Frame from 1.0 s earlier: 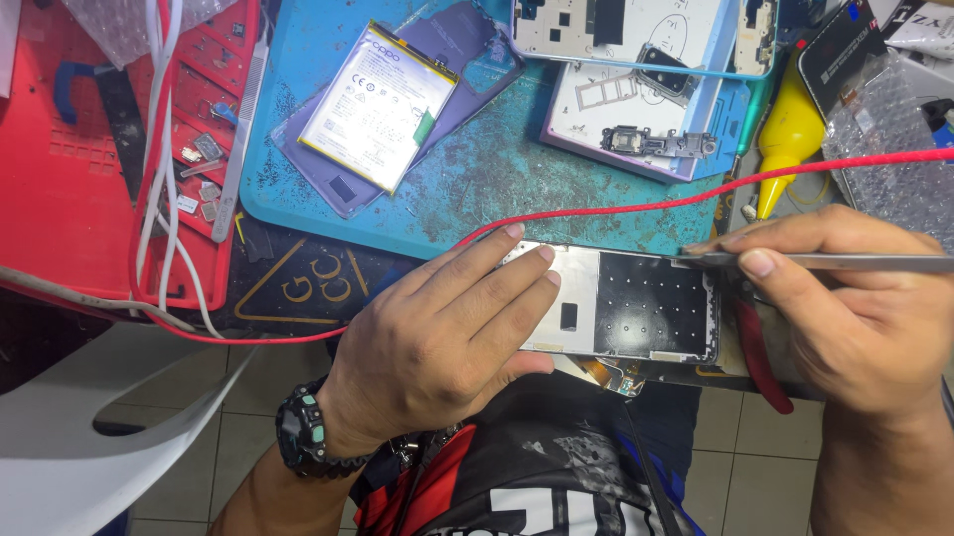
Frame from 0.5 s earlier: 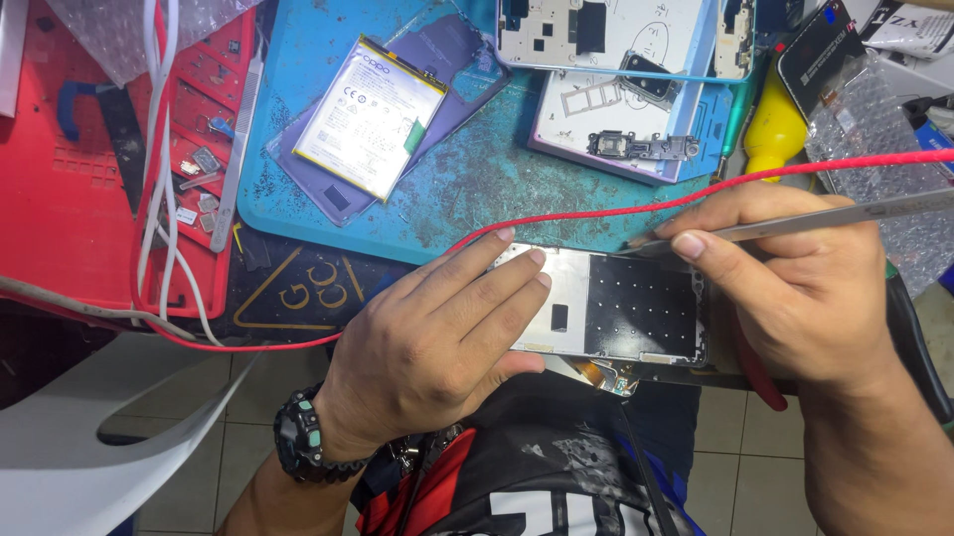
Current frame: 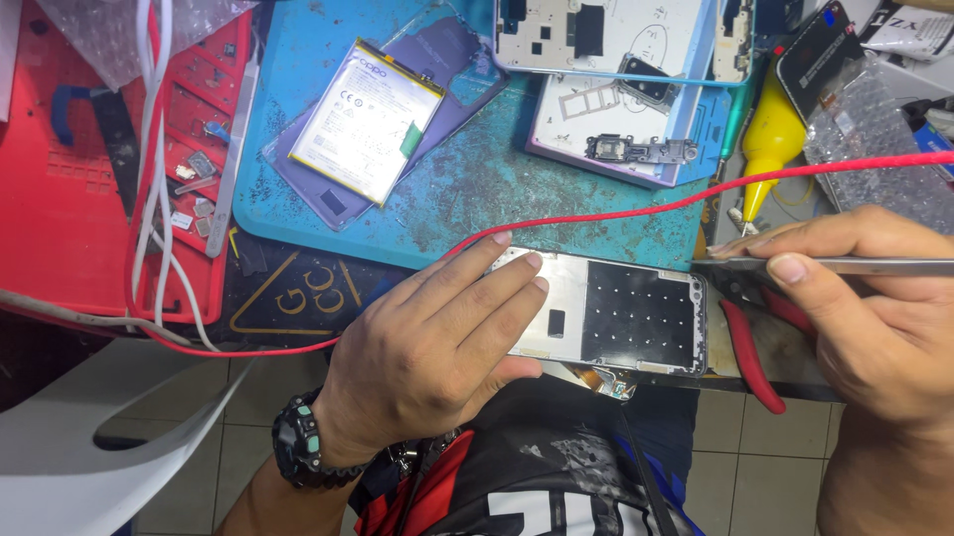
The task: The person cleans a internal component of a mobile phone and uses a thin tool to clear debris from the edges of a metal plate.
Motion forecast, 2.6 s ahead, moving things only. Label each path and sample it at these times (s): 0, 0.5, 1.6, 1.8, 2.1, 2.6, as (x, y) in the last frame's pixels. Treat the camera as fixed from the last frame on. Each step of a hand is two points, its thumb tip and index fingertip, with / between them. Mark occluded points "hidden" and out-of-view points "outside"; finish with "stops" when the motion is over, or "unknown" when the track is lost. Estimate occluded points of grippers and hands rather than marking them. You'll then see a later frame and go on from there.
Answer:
thin metal scraping tool: (835, 266) (854, 284) (848, 283) (839, 285) (833, 292) (848, 300)
right hand: (799, 260)/(777, 264) (797, 272)/(779, 278) (781, 270)/(760, 270) (771, 274)/(752, 273) (759, 275)/(741, 273) (767, 279)/(755, 276)

